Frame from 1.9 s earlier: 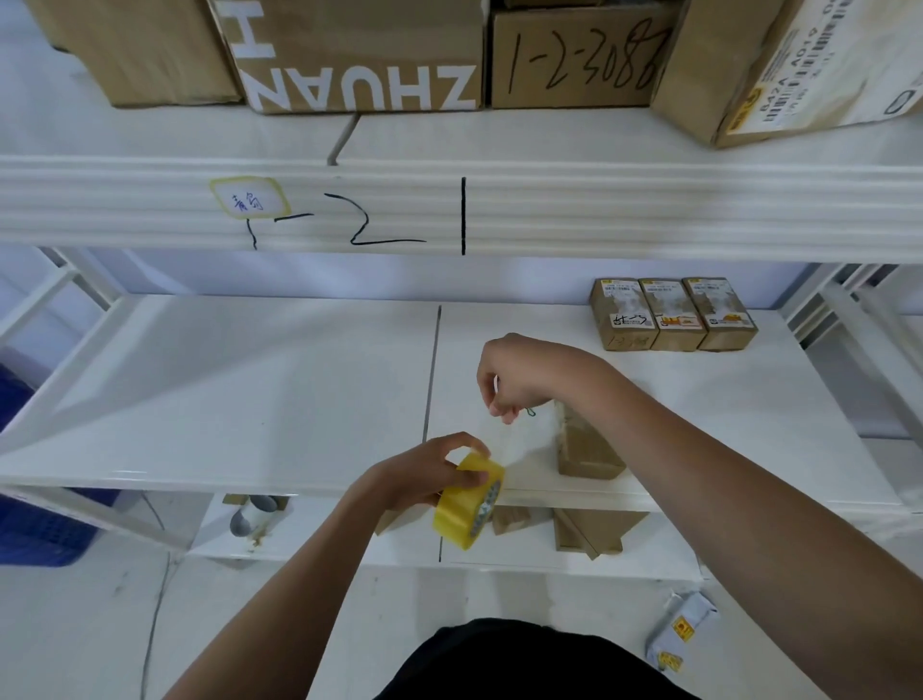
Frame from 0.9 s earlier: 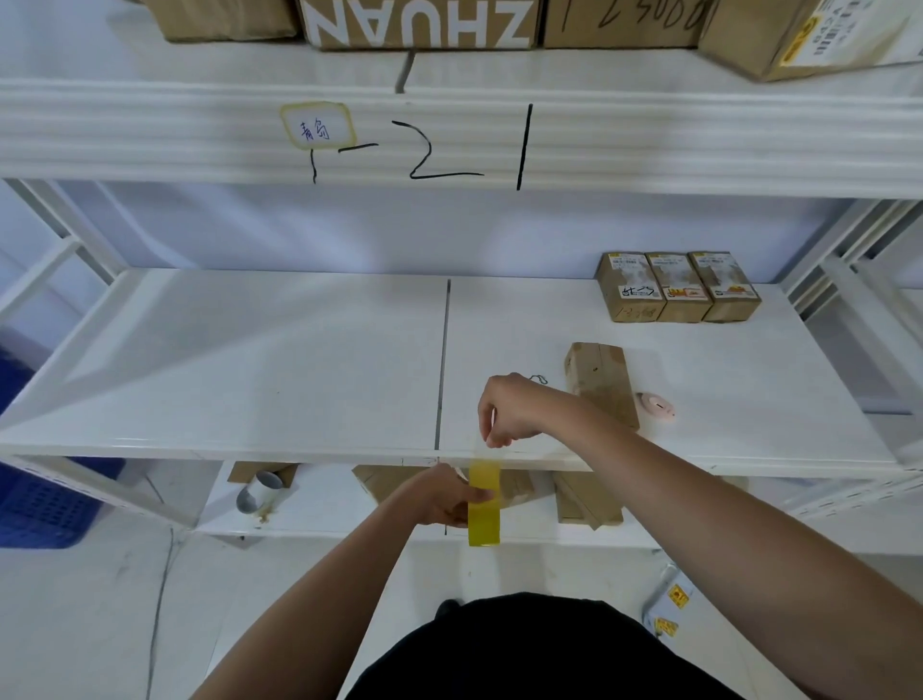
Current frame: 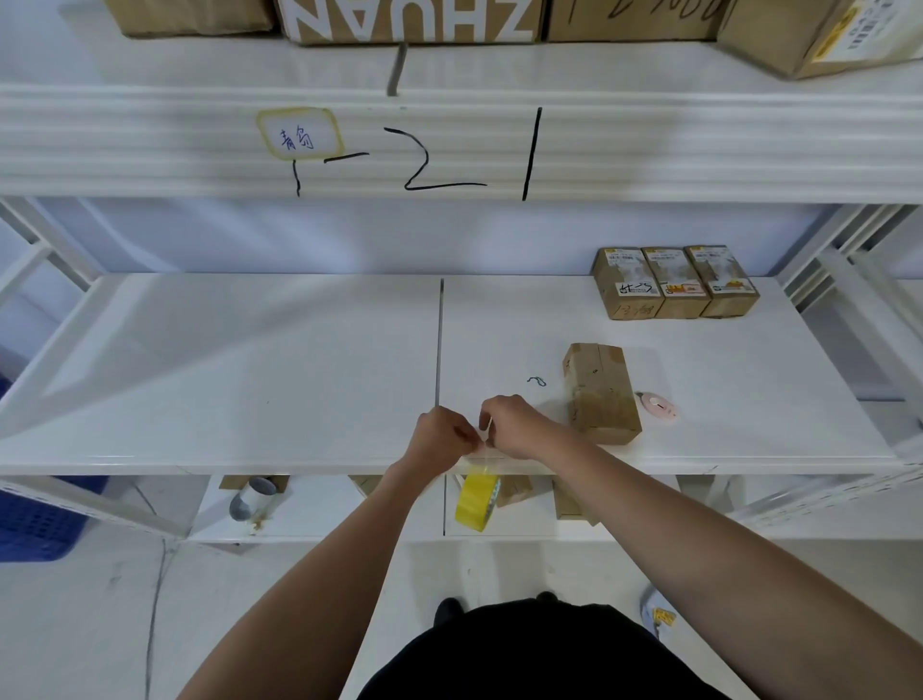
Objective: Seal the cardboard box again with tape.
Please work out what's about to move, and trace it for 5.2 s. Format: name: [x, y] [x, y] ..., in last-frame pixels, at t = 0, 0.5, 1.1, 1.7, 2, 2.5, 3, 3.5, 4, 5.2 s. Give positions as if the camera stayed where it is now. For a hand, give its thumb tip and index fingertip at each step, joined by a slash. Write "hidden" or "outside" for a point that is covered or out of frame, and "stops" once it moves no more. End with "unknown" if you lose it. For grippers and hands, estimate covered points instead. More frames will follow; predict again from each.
left hand: [466, 445]/[473, 445] [467, 428]/[472, 439] [471, 429]/[468, 426] [522, 392]/[510, 390] [569, 378]/[546, 377] [554, 389]/[545, 390] [547, 383]/[541, 380] [544, 402]/[544, 395] [537, 383]/[546, 408] [551, 383]/[558, 389]
right hand: [498, 433]/[485, 426] [502, 426]/[492, 423] [494, 429]/[497, 415] [586, 345]/[583, 336] [601, 367]/[621, 343] [585, 383]/[617, 381] [584, 383]/[615, 386] [591, 373]/[630, 349] [596, 376]/[628, 359] [589, 390]/[620, 375]

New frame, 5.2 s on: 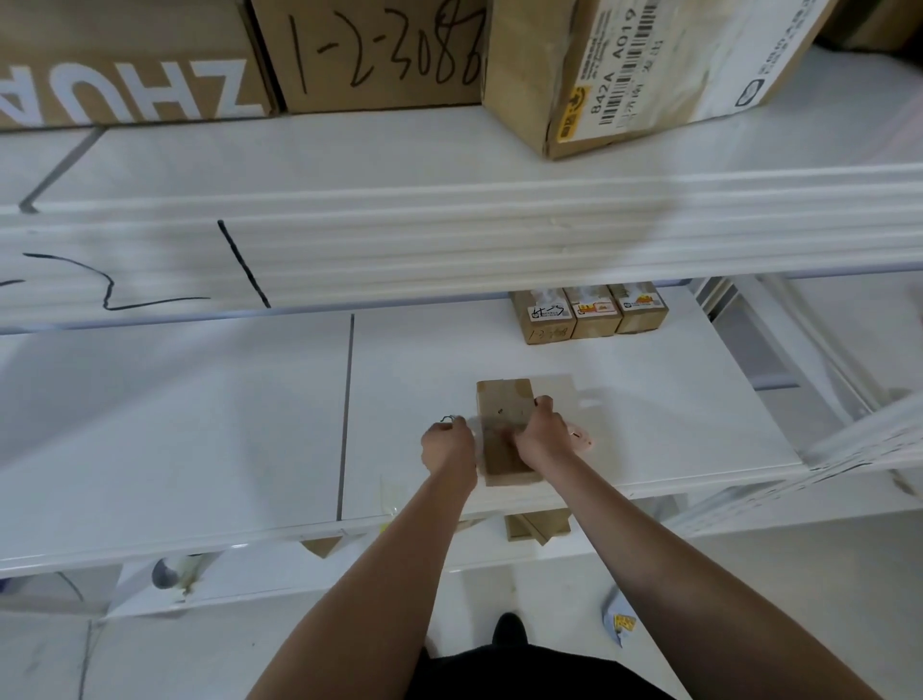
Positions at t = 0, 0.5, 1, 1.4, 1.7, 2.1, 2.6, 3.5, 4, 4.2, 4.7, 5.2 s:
left hand: [461, 422]/[469, 428] [466, 438]/[480, 452] [468, 474]/[477, 464] [483, 496]/[475, 489] [474, 509]/[471, 503] [472, 525]/[461, 504] [470, 523]/[451, 493] [412, 466]/[442, 477] [435, 473]/[449, 468] [435, 466]/[447, 464] [430, 459]/[445, 458] [431, 441]/[447, 446]
right hand: [500, 428]/[532, 406] [499, 425]/[535, 407] [498, 424]/[536, 405] [497, 425]/[534, 405] [498, 425]/[536, 406] [497, 427]/[533, 407] [495, 424]/[535, 399] [469, 487]/[461, 491] [451, 499]/[473, 503] [450, 500]/[462, 496] [435, 494]/[456, 500] [453, 445]/[470, 457]

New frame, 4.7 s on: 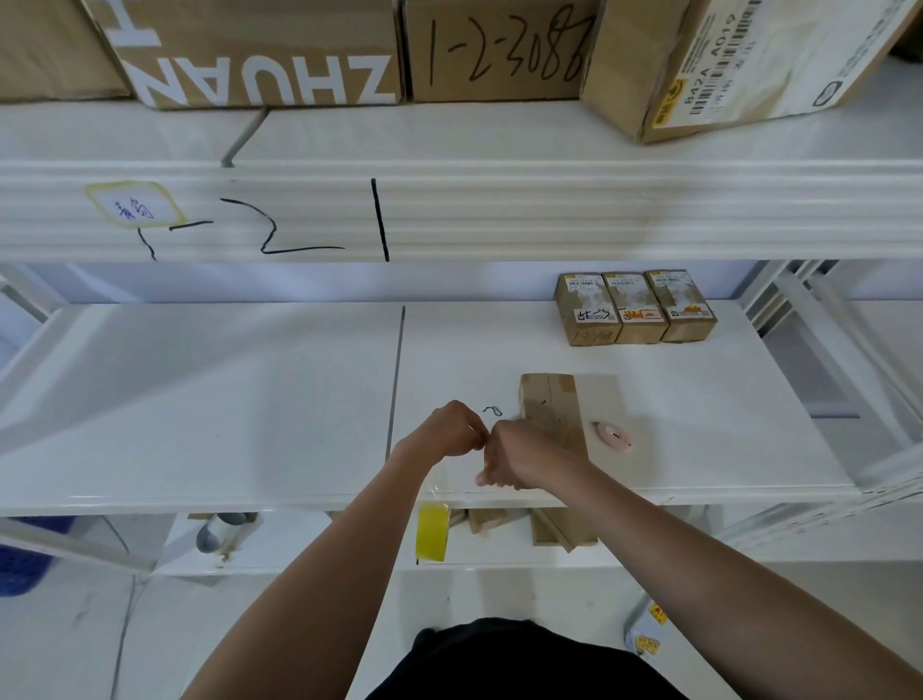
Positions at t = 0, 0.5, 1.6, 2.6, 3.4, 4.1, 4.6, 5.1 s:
small brown cardboard box with shipping label: [552, 416] [552, 416] [542, 397] [524, 387] [510, 397] [533, 428] [539, 435] [539, 433]
small pink box cutter: [613, 436] [613, 436] [613, 436] [613, 436] [613, 436] [613, 436] [610, 425] [627, 419]
left hand: [474, 443]/[488, 443] [477, 426]/[491, 432] [524, 374]/[525, 393] [500, 381]/[501, 373] [521, 391]/[501, 384] [517, 399]/[504, 417] [533, 419]/[505, 412] [472, 411]/[473, 406]
right hand: [478, 475]/[497, 483] [498, 430]/[514, 444] [546, 383]/[549, 381] [531, 372]/[526, 381] [544, 368]/[548, 370] [551, 397]/[551, 425] [602, 419]/[626, 420] [629, 417]/[626, 429]

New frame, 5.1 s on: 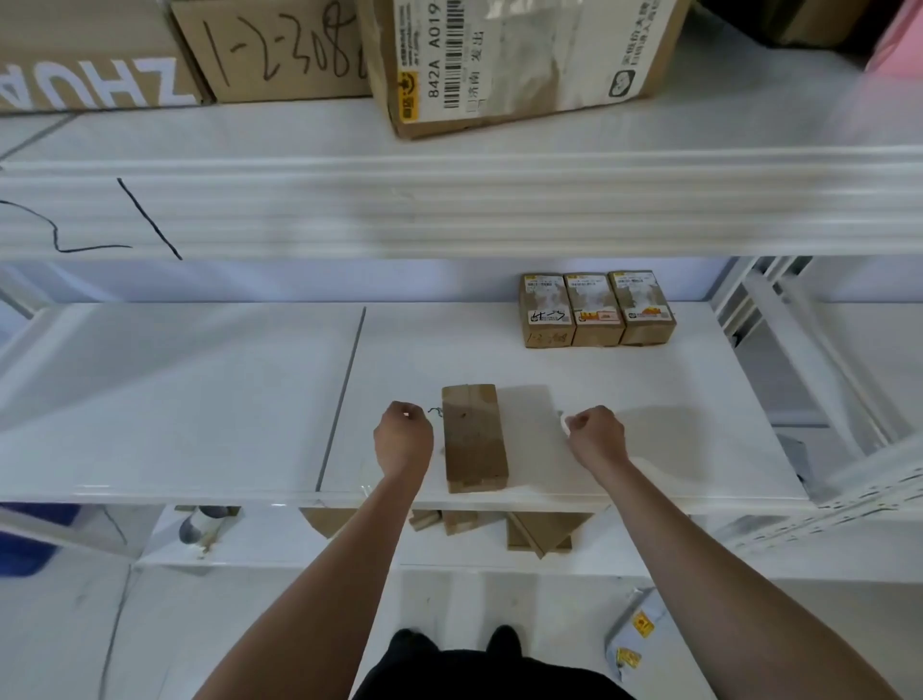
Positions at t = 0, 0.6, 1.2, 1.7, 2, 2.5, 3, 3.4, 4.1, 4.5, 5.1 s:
yellow tape roll: [366, 535] [366, 535] [364, 537] [336, 579] [330, 583] [322, 573] [254, 570] [255, 551] [346, 453] [376, 449] [388, 445]
small pink box cutter: [567, 423] [588, 423] [595, 443] stops
left hand: [406, 411]/[412, 407] [318, 477]/[329, 490] [382, 518]/[364, 516] [357, 537]/[362, 536] [346, 540]/[354, 544] [351, 521]/[356, 535] [302, 508]/[313, 512] [309, 493]/[321, 499] [377, 415]/[366, 428] [411, 415]/[390, 428] [434, 413]/[404, 415]
right hand: [571, 421]/[570, 433] [592, 426]/[586, 434] [436, 473]/[429, 475] [383, 503]/[391, 518] [352, 511]/[366, 517] [341, 514]/[352, 506] [322, 478]/[329, 482] [351, 453]/[357, 460] [462, 401]/[464, 405] [489, 421]/[497, 425] [504, 418]/[507, 420]

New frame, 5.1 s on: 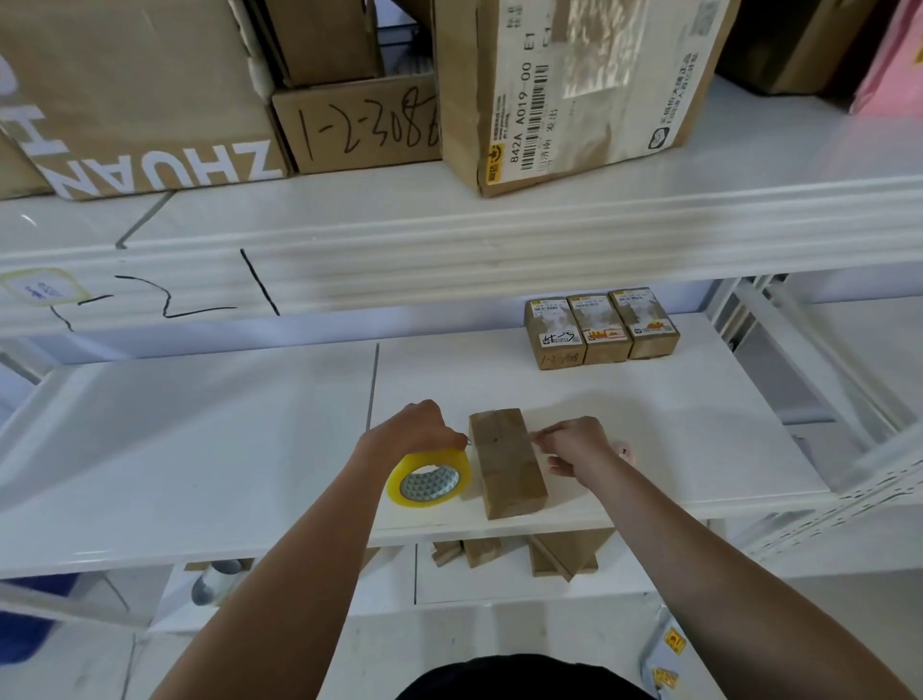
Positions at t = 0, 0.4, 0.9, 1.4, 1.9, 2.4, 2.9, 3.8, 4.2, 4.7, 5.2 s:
yellow tape roll: [428, 476] [430, 477] [432, 482] [435, 483] [434, 486] [429, 477] [404, 491] [400, 490] [408, 480] [401, 478] [410, 475]
small brown cardboard box with shipping label: [508, 463] [508, 463] [508, 463] [502, 461] [504, 462] [505, 464] [504, 464] [508, 460] [503, 465] [497, 460] [474, 446]
left hand: [468, 440]/[438, 445] [469, 439]/[443, 442] [464, 444]/[439, 450] [462, 444]/[440, 454] [461, 449]/[437, 464] [457, 450]/[429, 466] [449, 470]/[416, 466] [431, 455]/[404, 463] [440, 447]/[413, 456] [438, 448]/[408, 452] [446, 443]/[418, 454]
right hand: [535, 439]/[537, 441] [535, 439]/[540, 443] [532, 443]/[534, 449] [538, 437]/[525, 440] [493, 439]/[521, 434] [476, 431]/[530, 430] [478, 434]/[530, 430] [472, 442]/[535, 426] [489, 432]/[507, 446] [489, 421]/[488, 450] [482, 412]/[464, 427]

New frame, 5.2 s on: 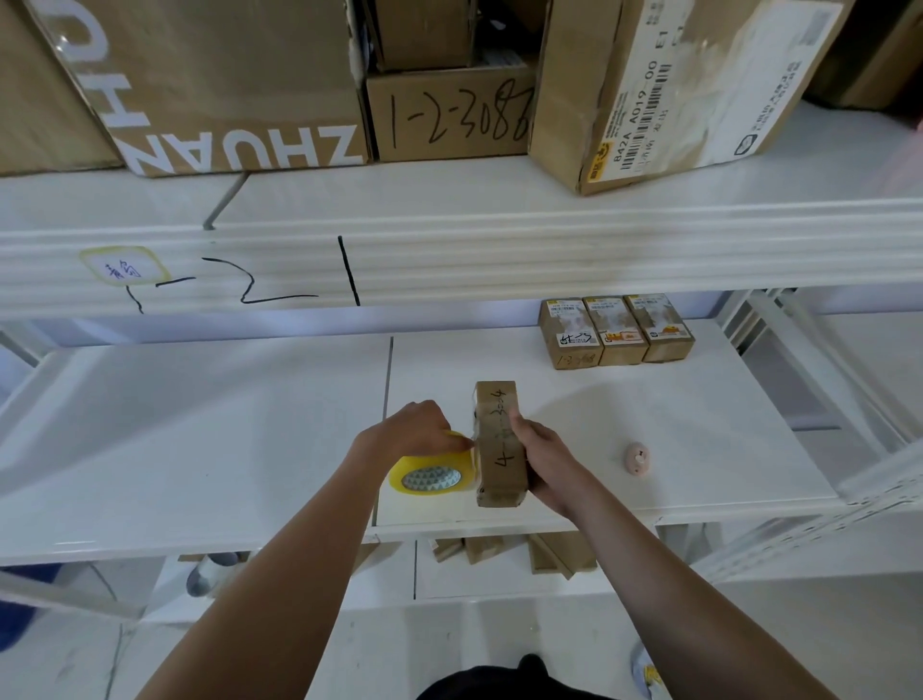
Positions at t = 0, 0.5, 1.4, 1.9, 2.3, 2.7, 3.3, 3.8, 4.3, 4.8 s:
yellow tape roll: [433, 471] [429, 473] [398, 469] [409, 462] [418, 461] [424, 464] [431, 469] [433, 479] [434, 478] [443, 473]
left hand: [470, 440]/[439, 450] [468, 445]/[436, 446] [446, 437]/[409, 450] [452, 430]/[418, 446] [455, 426]/[424, 447] [464, 432]/[429, 451] [457, 435]/[423, 455] [475, 442]/[432, 459] [478, 443]/[434, 457] [475, 433]/[438, 454]
right hand: [511, 410]/[489, 424] [473, 415]/[482, 441] [486, 437]/[497, 441] [487, 418]/[484, 426] [492, 420]/[482, 424] [473, 419]/[484, 432] [495, 429]/[505, 442] [499, 424]/[496, 439] [521, 413]/[504, 439] [489, 444]/[500, 447]

